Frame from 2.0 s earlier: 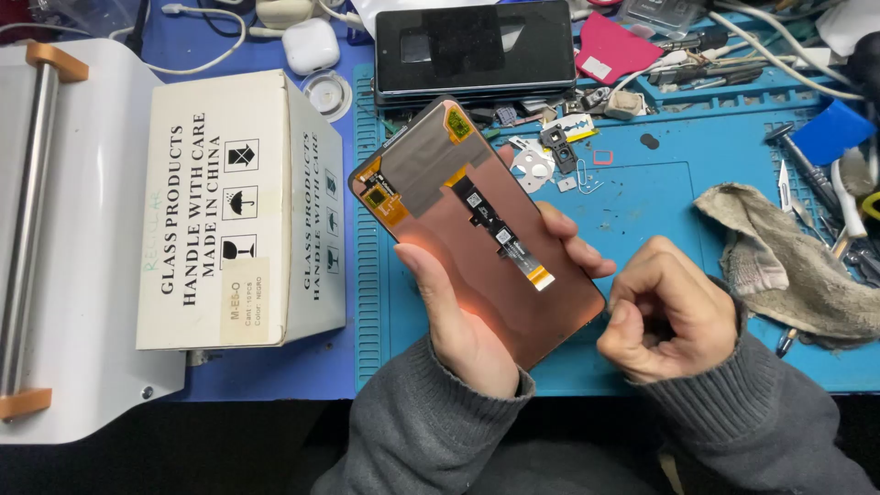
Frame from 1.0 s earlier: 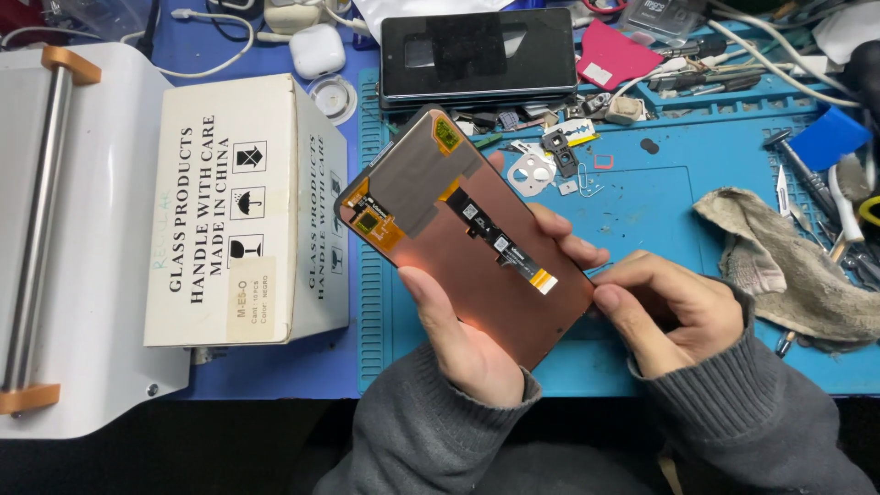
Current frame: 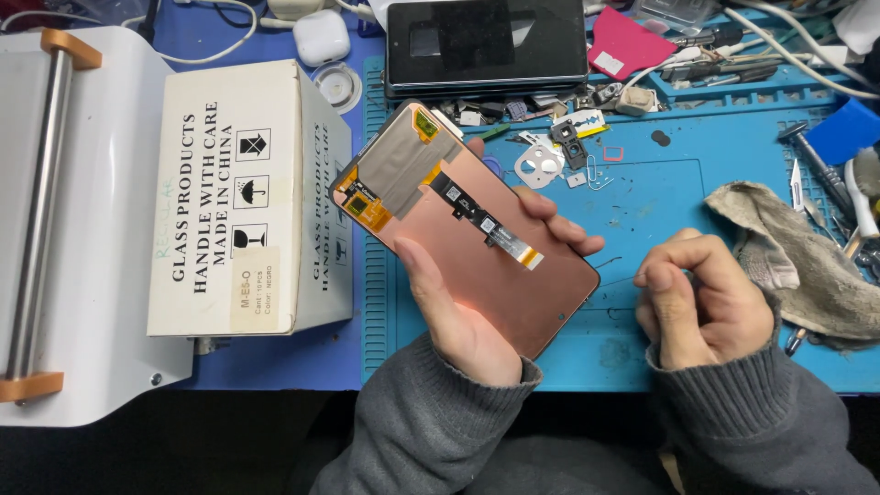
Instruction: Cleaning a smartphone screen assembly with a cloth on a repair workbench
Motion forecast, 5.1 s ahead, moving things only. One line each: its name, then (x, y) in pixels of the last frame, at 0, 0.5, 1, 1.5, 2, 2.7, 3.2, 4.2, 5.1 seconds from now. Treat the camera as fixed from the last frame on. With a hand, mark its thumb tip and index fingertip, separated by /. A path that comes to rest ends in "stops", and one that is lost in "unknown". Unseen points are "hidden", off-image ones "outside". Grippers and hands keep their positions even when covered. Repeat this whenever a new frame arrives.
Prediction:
copper-backed smartphone screen assembly: (466, 232) (461, 235) (458, 232) (565, 284) (547, 281) (549, 318) (660, 326) (593, 424) (595, 423)
left hand: (398, 249)/(477, 149) (393, 248)/(470, 150) (390, 239)/(461, 149) (601, 280)/(568, 175) (589, 266)/(576, 211) (603, 300)/(568, 263) (625, 285)/(661, 253) (555, 367)/(667, 417) (562, 383)/(667, 424)
right hand: (660, 259)/(650, 282) (742, 234)/(724, 256) (610, 277)/(601, 248) (719, 244)/(696, 259) (693, 247)/(680, 250) (697, 248)/(679, 249) (809, 217)/(794, 213) (605, 314)/(601, 323) (577, 326)/(571, 321)

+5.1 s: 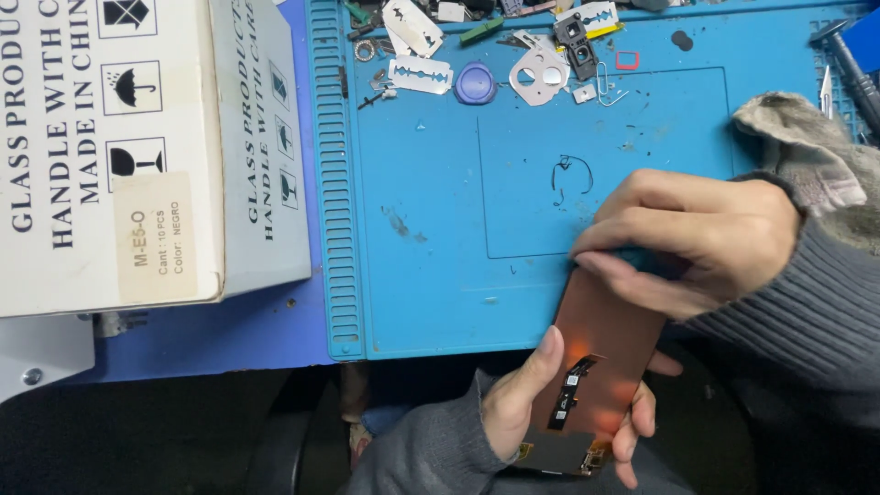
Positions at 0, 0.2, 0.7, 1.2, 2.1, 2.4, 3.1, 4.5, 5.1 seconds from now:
left hand: (557, 325)/(670, 360) (558, 327)/(670, 359) (559, 325)/(675, 360) (558, 322)/(678, 363) (558, 324)/(680, 368) (556, 323)/(683, 371) stops
right hand: (586, 256)/(578, 250) (584, 251)/(581, 255) (612, 264)/(607, 263) (599, 255)/(597, 258) (604, 258)/(602, 263) (605, 254)/(604, 260) (621, 267)/(614, 255) (626, 268)/(612, 262) (637, 247)/(623, 262)

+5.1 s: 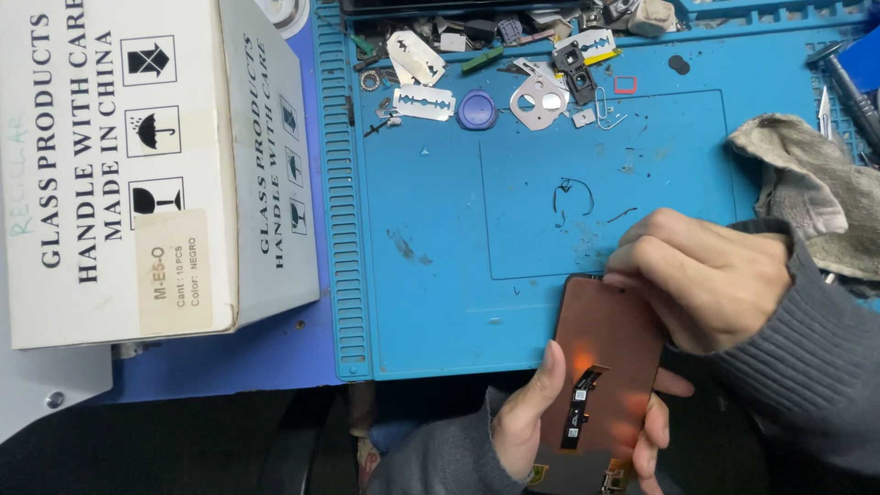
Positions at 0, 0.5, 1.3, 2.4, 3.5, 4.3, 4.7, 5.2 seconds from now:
right hand: (630, 262)/(619, 276) (627, 260)/(623, 258) (757, 190)/(735, 208) (635, 272)/(624, 272) (623, 268)/(620, 279) (628, 275)/(622, 280) (658, 274)/(646, 280) (643, 269)/(630, 269)

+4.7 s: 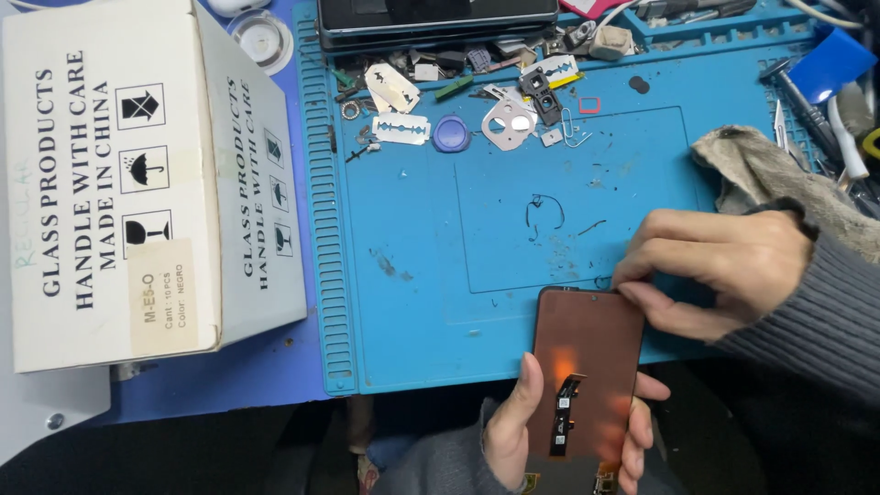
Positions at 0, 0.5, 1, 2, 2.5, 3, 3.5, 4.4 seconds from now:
right hand: (628, 282)/(618, 288) (612, 277)/(601, 278) (615, 281)/(612, 283) (602, 276)/(599, 284) (654, 289)/(638, 274) (630, 279)/(618, 284) (635, 266)/(629, 268) (656, 243)/(634, 247)

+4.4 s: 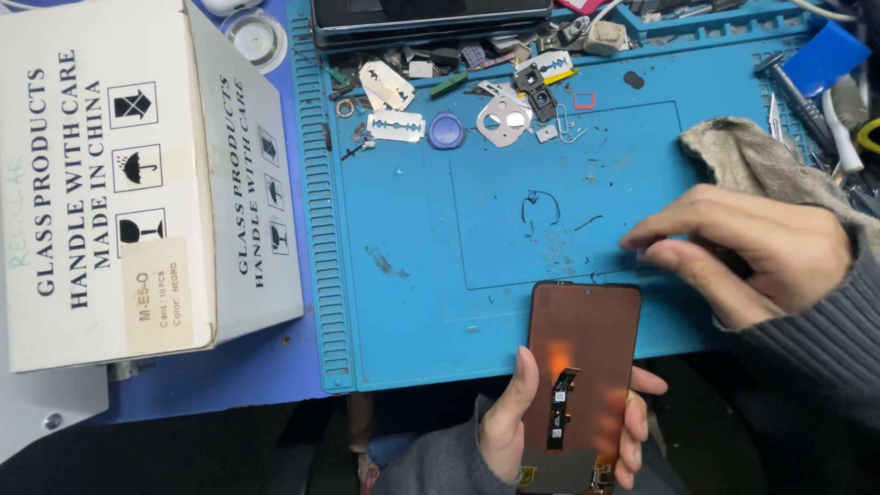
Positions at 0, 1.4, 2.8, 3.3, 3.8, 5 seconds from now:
copper-backed smartphone screen assembly: (577, 391) (578, 390) hidden (571, 356) (570, 365) (575, 389)
right hand: (651, 238)/(630, 243) (619, 281)/(614, 275) (588, 268)/(586, 276) (595, 257)/(596, 264) (664, 230)/(637, 217) (639, 272)/(626, 269)

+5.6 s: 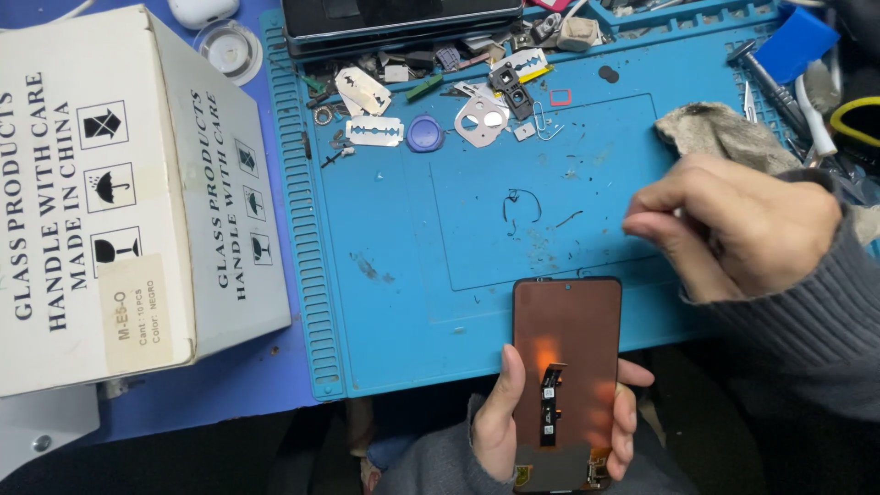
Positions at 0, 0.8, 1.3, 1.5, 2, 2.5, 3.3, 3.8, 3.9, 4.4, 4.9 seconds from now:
copper-backed smartphone screen assembly: (565, 385) (564, 387) (564, 377) (566, 371) (516, 446) (485, 437) (477, 443) (475, 445) (479, 449) (453, 449) (455, 466)
dirty beige cloth: (736, 148) (736, 148) (736, 148) (736, 148) (732, 183) (837, 297) (766, 277) (592, 163) (668, 297) (539, 218) (687, 316)
left hand: (508, 343)/(639, 365) (501, 344)/(647, 372) (511, 347)/(645, 362) (508, 349)/(643, 377) (471, 409)/(579, 441) (432, 399)/(564, 451) (422, 400)/(563, 450) (417, 407)/(559, 442) (420, 408)/(563, 447) (391, 417)/(535, 445) (384, 428)/(543, 451)
right hand: (631, 208)/(638, 215) (612, 259)/(616, 273) (616, 263)/(627, 287) (621, 284)/(631, 307) (739, 215)/(766, 151) (782, 299)/(834, 252) (751, 224)/(766, 241) (588, 197)/(573, 176) (606, 215)/(599, 195) (744, 208)/(723, 180) (726, 218)/(705, 194)

